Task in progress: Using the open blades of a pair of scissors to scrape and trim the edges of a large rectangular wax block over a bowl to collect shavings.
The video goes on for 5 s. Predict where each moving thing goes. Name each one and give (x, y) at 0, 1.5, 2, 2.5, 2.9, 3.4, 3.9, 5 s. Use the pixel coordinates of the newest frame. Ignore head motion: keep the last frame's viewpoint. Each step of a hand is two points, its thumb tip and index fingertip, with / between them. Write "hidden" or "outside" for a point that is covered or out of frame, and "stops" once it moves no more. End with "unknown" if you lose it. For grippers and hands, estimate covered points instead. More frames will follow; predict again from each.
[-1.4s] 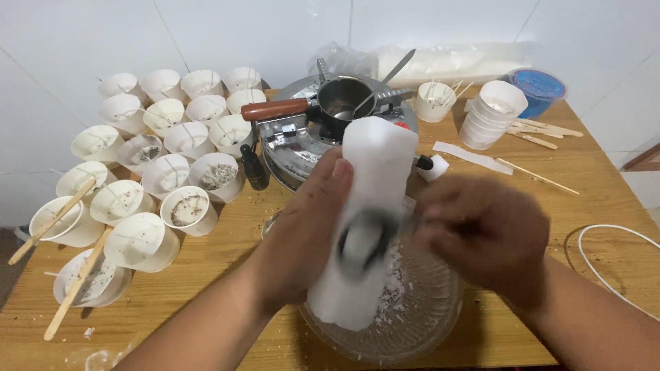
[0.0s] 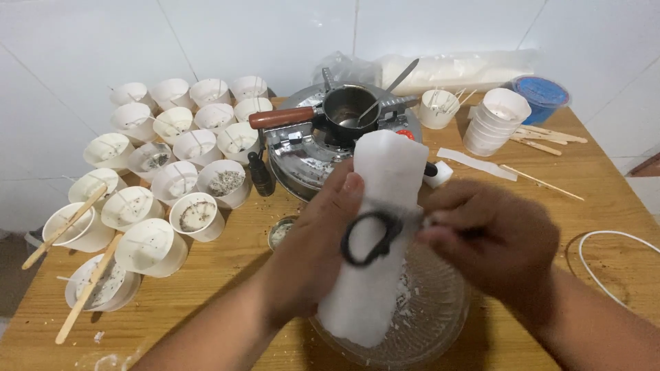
white wax block: (373, 237) (379, 247) (381, 251) (377, 251) (382, 263) (379, 273) stops
black-handled scissors: (412, 221) (425, 204) (423, 218) (454, 219) (436, 233) (430, 241) stops
left hand: (359, 176)/(393, 168) (371, 179)/(404, 170) (370, 185)/(403, 164) (371, 199)/(395, 172) (376, 205)/(412, 168) (384, 218)/(408, 179) (389, 220)/(413, 184) (383, 214)/(410, 186)
right hand: (425, 235)/(440, 226) (432, 211)/(454, 213) (432, 227)/(451, 224) (466, 237)/(484, 223) (439, 249)/(470, 236) (437, 257)/(449, 190) (436, 246)/(450, 196) (433, 255)/(439, 194)

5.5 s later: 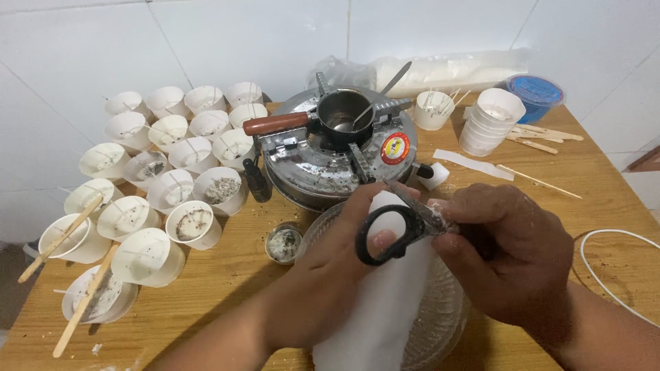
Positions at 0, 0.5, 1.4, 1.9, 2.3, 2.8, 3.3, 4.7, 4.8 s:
white wax block: (377, 286) (380, 286) (382, 286) (377, 287) (375, 283) (375, 284) (375, 286) (291, 197) (288, 197)
black-handled scissors: (431, 221) (425, 237) (431, 217) (428, 217) (424, 238) (423, 234) (427, 220) (409, 259) (405, 258)
left hand: (384, 229)/(413, 199) (384, 230)/(409, 195) (389, 232)/(413, 202) (381, 227)/(417, 205) (381, 221)/(409, 192) (381, 227)/(408, 192) (382, 221)/(416, 197) (231, 150)/(323, 123) (227, 141)/(323, 119)
right hand: (443, 236)/(451, 209) (434, 246)/(443, 201) (448, 236)/(452, 214) (443, 232)/(443, 209) (435, 250)/(441, 201) (433, 248)/(441, 203) (438, 236)/(444, 210) (406, 278)/(392, 206) (403, 273)/(395, 216)

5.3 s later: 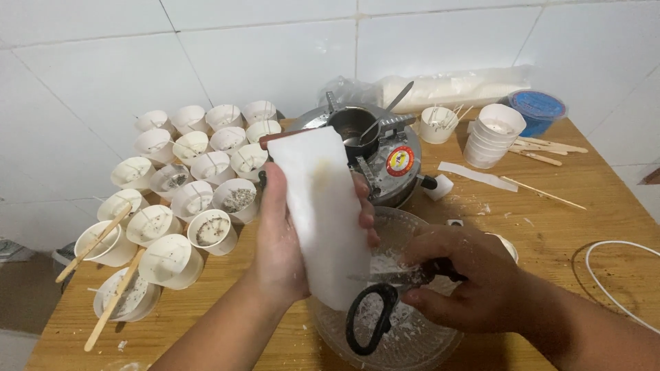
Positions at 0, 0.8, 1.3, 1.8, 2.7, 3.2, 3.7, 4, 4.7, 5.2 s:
white wax block: (323, 216) (331, 211) (333, 245) (329, 217) (360, 224) (362, 210) (421, 203) (410, 254) (370, 229) (372, 237)
black-handled scissors: (406, 278) (414, 272) (422, 315) (421, 303) (444, 312) (481, 267) (550, 182) (544, 209) (421, 247) (420, 270)
left hand: (265, 165)/(360, 189) (340, 240)/(329, 156) (383, 292)/(380, 202) (356, 234)/(370, 192) (307, 205)/(364, 183) (367, 221)/(365, 198) (329, 340)/(416, 201) (334, 208)/(418, 230) (355, 217)/(362, 169) (364, 222)/(366, 154)
right hand: (409, 298)/(406, 259) (406, 280)/(411, 227) (404, 306)/(382, 250) (397, 290)/(383, 238) (409, 277)/(407, 239) (430, 288)/(432, 204) (510, 200)/(483, 158) (433, 257)/(445, 195) (430, 269)/(436, 221) (420, 284)/(430, 247)

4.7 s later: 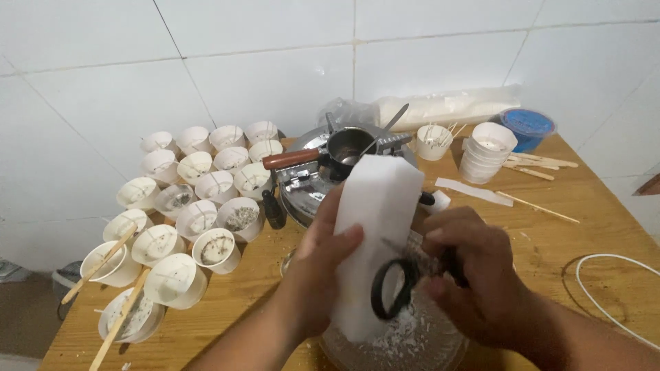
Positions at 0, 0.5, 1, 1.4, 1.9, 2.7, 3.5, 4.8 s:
white wax block: (373, 245) (376, 253) (363, 251) (369, 267) (348, 245) (381, 279) (384, 272) (386, 283)
black-handled scissors: (423, 262) (422, 284) (403, 276) (400, 295) (414, 290) (423, 290) (420, 273) (429, 249)
left hand: (359, 234)/(364, 188) (369, 239)/(368, 174) (340, 210)/(336, 175) (356, 226)/(371, 180) (316, 190)/(351, 194) (362, 239)/(387, 194) (368, 234)/(392, 200) (379, 235)/(404, 211)
right hand: (432, 283)/(436, 237) (423, 298)/(431, 262) (414, 292)/(425, 271) (413, 305)/(429, 288) (419, 298)/(428, 260) (419, 298)/(424, 230) (418, 279)/(420, 206) (438, 257)/(427, 215)

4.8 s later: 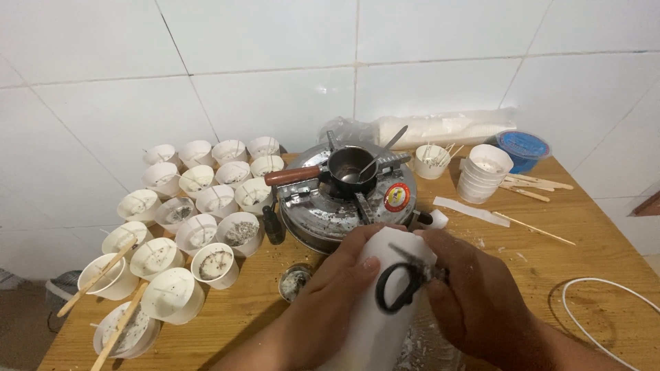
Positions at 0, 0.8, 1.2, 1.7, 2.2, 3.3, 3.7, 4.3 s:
white wax block: (382, 304) (358, 285) (374, 297) (372, 302) (377, 309) (381, 313) stops
black-handled scissors: (425, 270) (407, 303) (410, 281) (413, 284) (415, 289) (420, 276) (420, 275) (429, 264)
left hand: (376, 257)/(400, 233) (352, 230)/(364, 207) (364, 246)/(385, 224) (365, 247)/(387, 225) (372, 254)/(398, 228) (373, 254)/(396, 233) (375, 258)/(400, 235) (381, 264)/(406, 245)
right hand: (433, 277)/(423, 236) (410, 311)/(412, 232) (410, 290)/(409, 221) (418, 290)/(405, 220) (417, 298)/(417, 231) (425, 289)/(419, 233) (424, 287)/(412, 237) (441, 274)/(428, 243)

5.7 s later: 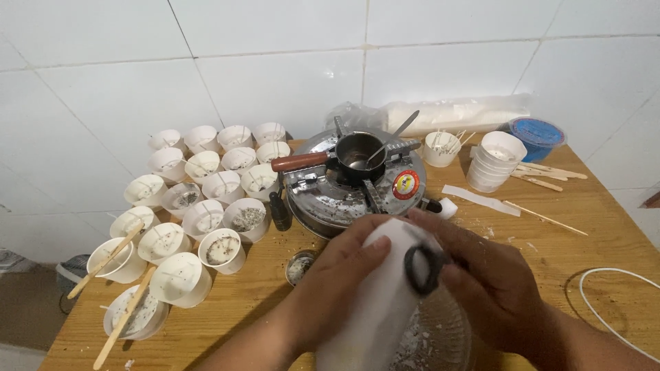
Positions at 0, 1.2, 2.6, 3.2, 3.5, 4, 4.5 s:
white wax block: (382, 301) (380, 295) (391, 302) (393, 305) (392, 306) (370, 290) (352, 261)
black-handled scissors: (441, 260) (411, 293) (419, 267) (428, 253) (429, 252) (439, 269) (403, 341)
left hand: (385, 242)/(404, 231) (376, 237)/(394, 222) (383, 241)/(406, 231) (398, 248)/(413, 242) (399, 251)/(411, 249) (354, 226)/(374, 215) (316, 206)/(331, 184)
right hand: (446, 266)/(420, 217) (411, 303)/(415, 211) (425, 280)/(420, 232) (436, 267)/(426, 229) (437, 264)/(426, 235) (440, 277)/(429, 236) (419, 336)/(414, 320)

